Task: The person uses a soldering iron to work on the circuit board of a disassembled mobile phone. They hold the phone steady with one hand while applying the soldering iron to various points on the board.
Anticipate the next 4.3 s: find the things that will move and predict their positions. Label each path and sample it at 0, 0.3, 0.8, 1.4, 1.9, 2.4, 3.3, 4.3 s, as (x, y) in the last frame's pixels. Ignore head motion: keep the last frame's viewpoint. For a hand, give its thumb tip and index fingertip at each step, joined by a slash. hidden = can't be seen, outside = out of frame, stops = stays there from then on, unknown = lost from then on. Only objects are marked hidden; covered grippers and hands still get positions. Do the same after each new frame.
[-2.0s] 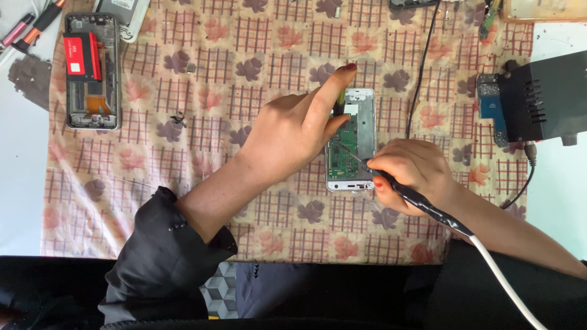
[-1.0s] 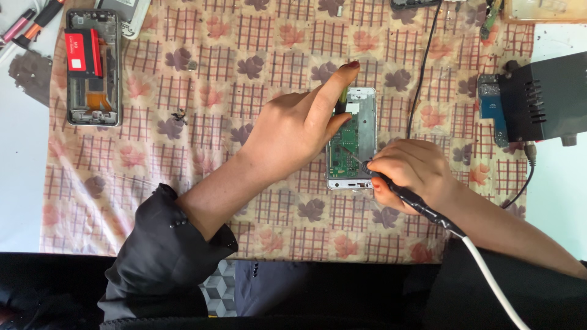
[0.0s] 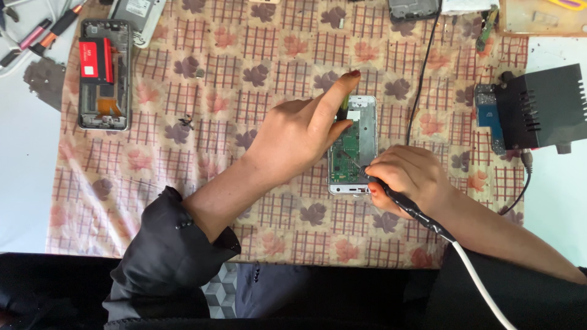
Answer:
black soldering iron with white cord: (404, 202) (397, 200) (396, 201) (398, 197) (400, 195) (404, 195) (396, 201) (388, 215)
left hand: (348, 126)/(352, 75) (349, 127)/(351, 75) (351, 134)/(353, 81) (352, 139)/(365, 113) (353, 137)/(362, 111) (350, 132)/(358, 101) (351, 136)/(365, 109) (347, 125)/(348, 80)
right hand: (366, 181)/(374, 169) (364, 179)/(373, 168) (366, 183)/(374, 173) (367, 179)/(374, 170) (368, 180)/(373, 170) (366, 183)/(374, 170) (368, 185)/(370, 176) (363, 191)/(366, 184)

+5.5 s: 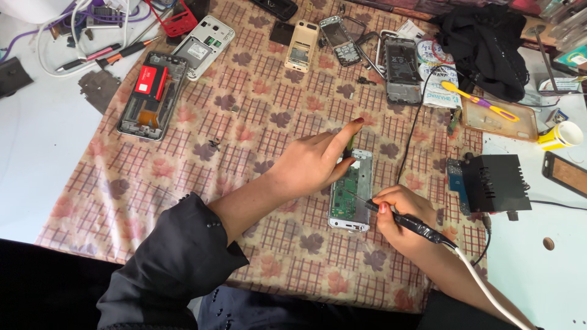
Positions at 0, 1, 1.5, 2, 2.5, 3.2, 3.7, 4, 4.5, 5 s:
black soldering iron with white cord: (408, 221) (401, 228) (394, 240) (407, 231) (409, 233) (401, 238) (401, 240) (405, 237) (407, 234) (416, 209)
right hand: (380, 202)/(380, 201) (375, 207)/(375, 205) (370, 218)/(371, 214) (379, 208)/(377, 207) (384, 211)/(383, 210) (376, 215)/(375, 212) (377, 216)/(376, 213) (377, 213)/(378, 210) (382, 210)/(379, 209) (393, 196)/(386, 200)

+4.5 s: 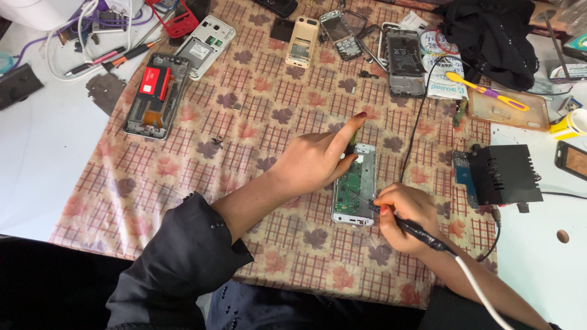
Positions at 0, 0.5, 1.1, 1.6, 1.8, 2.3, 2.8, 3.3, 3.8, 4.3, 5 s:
black soldering iron with white cord: (411, 228) (421, 203) (419, 208) (416, 217) (414, 220) (412, 223) (435, 198) (421, 203) (415, 207) (416, 207) (408, 211)
right hand: (385, 204)/(382, 203) (397, 190)/(390, 194) (394, 193)/(389, 195) (389, 199)/(387, 198) (386, 202)/(386, 200) (388, 199)/(383, 199) (408, 182)/(400, 187) (394, 186)/(388, 189) (391, 190)/(388, 189) (391, 186)/(391, 186) (384, 190)/(383, 187)

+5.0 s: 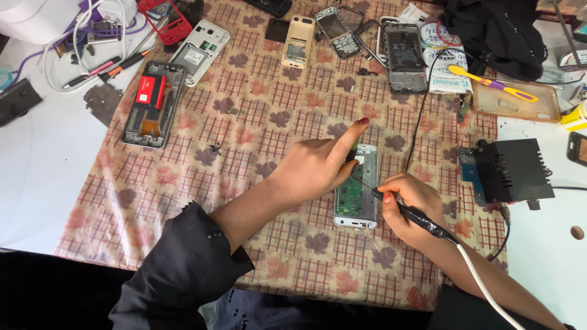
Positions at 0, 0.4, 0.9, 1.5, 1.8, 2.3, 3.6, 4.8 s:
black soldering iron with white cord: (412, 214) (413, 214) (414, 215) (429, 189) (427, 198) (412, 213) (402, 234) (421, 198)
right hand: (385, 191)/(385, 189) (388, 193)/(388, 189) (393, 196)/(390, 193) (402, 176)/(395, 181) (397, 182)/(393, 185) (389, 195)/(390, 192) (384, 213)/(390, 210) (394, 184)/(392, 181)

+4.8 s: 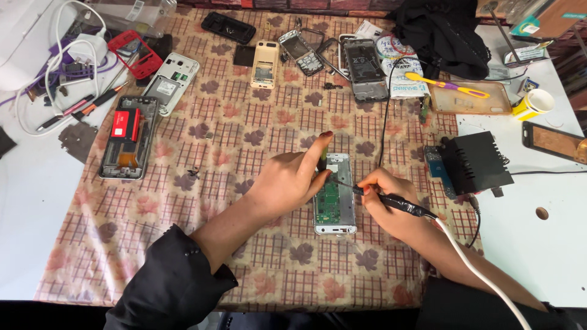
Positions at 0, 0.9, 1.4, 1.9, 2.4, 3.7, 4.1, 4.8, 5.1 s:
black soldering iron with white cord: (391, 200) (388, 213) (380, 225) (385, 215) (386, 215) (374, 229) (373, 227) (385, 211) (385, 216)
left hand: (327, 174)/(326, 133) (322, 166)/(315, 123) (323, 168)/(317, 123) (324, 169)/(318, 125) (326, 169)/(321, 127) (326, 171)/(321, 129) (327, 172)/(323, 130) (327, 173)/(327, 133) (328, 174)/(329, 135)
right hand: (365, 190)/(363, 187) (364, 197)/(363, 194) (361, 206)/(360, 201) (363, 199)/(360, 195) (363, 198)/(361, 197) (355, 212)/(356, 208) (354, 210)/(356, 207) (361, 197)/(360, 194) (362, 198)/(361, 195)

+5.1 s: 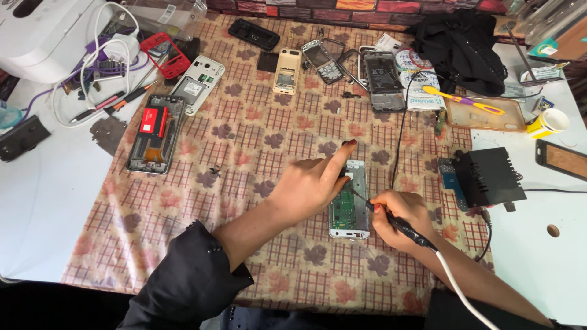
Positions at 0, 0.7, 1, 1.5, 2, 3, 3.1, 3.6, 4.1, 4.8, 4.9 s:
black soldering iron with white cord: (400, 224) (394, 229) (384, 237) (395, 230) (403, 213) (398, 221) (397, 221) (411, 212) (406, 217) (400, 223) (400, 222)
right hand: (377, 204)/(376, 202) (373, 211)/(373, 207) (369, 217)/(372, 214) (373, 211)/(374, 209) (382, 200)/(379, 200) (376, 204)/(375, 202) (376, 205)/(374, 203) (384, 196)/(382, 195) (380, 201)/(379, 200) (375, 205)/(375, 202) (375, 204)/(375, 202)

